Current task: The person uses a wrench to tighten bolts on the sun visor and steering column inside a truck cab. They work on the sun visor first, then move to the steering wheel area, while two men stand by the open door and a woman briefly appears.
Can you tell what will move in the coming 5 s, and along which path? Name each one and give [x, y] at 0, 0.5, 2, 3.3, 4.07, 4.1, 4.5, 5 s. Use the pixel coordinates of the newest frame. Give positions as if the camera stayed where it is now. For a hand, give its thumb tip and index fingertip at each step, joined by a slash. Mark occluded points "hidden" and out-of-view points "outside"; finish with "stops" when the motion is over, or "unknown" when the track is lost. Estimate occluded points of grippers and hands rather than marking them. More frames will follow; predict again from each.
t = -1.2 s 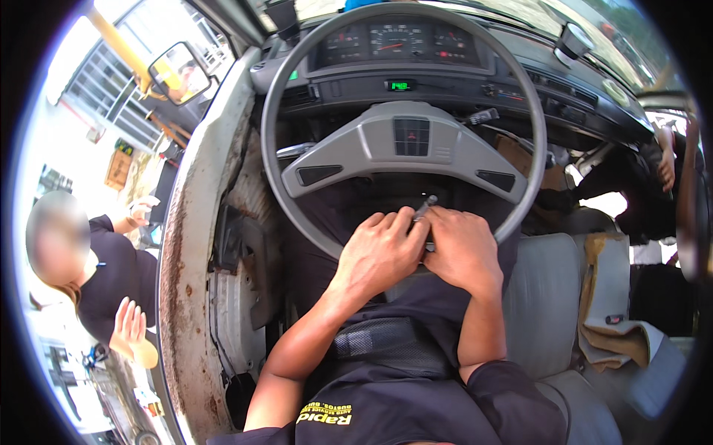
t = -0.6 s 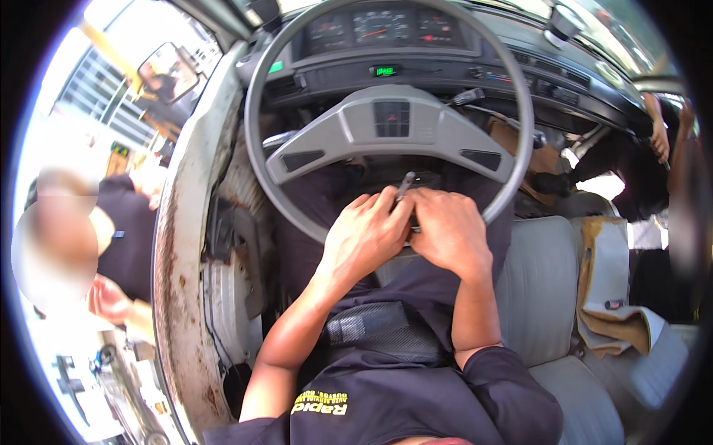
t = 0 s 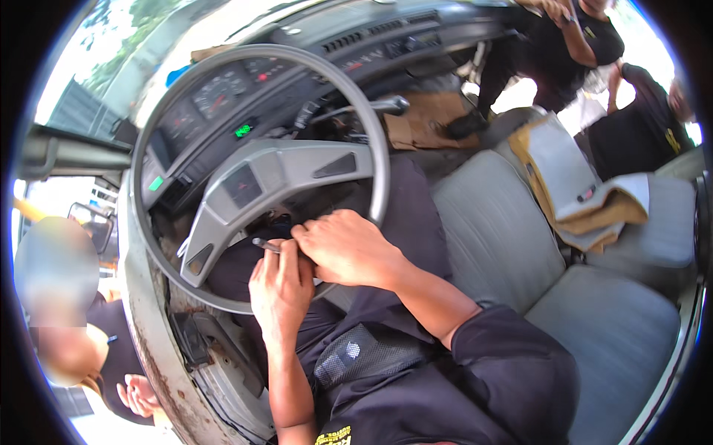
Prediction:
slim dark metal hand tool: [271, 247] [241, 263] [302, 251] [275, 241] [274, 259] [274, 260] [274, 258] hidden
left hand: [297, 258]/[290, 248] [284, 251]/[280, 238] outside [259, 245]/[268, 240] [234, 263]/[253, 254] [234, 263]/[254, 254] [230, 254]/[254, 249] [295, 228]/[283, 236]
right hand: [320, 255]/[314, 241] [302, 260]/[303, 242] [303, 258]/[313, 251] [301, 251]/[309, 246] [294, 265]/[313, 256] [293, 266]/[313, 256] [295, 267]/[309, 258] [322, 253]/[330, 239]

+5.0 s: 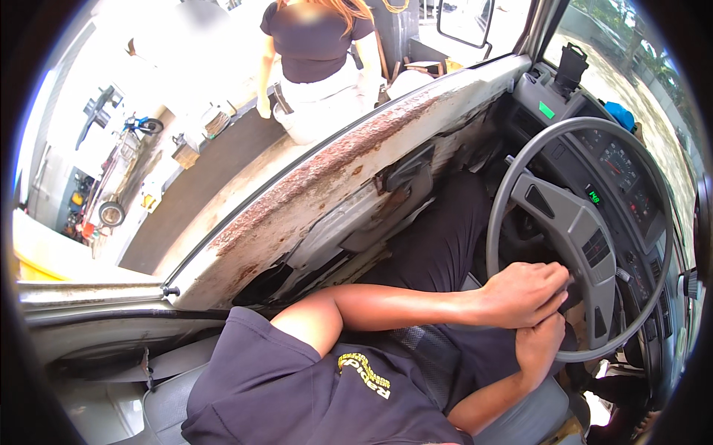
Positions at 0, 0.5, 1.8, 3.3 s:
left hand: [563, 296]/[554, 284] [567, 288]/[557, 282] [563, 290]/[562, 292] [564, 277]/[560, 281]
right hand: [524, 308]/[532, 310] [523, 299]/[533, 302] [525, 303]/[527, 301] [523, 299]/[522, 297]

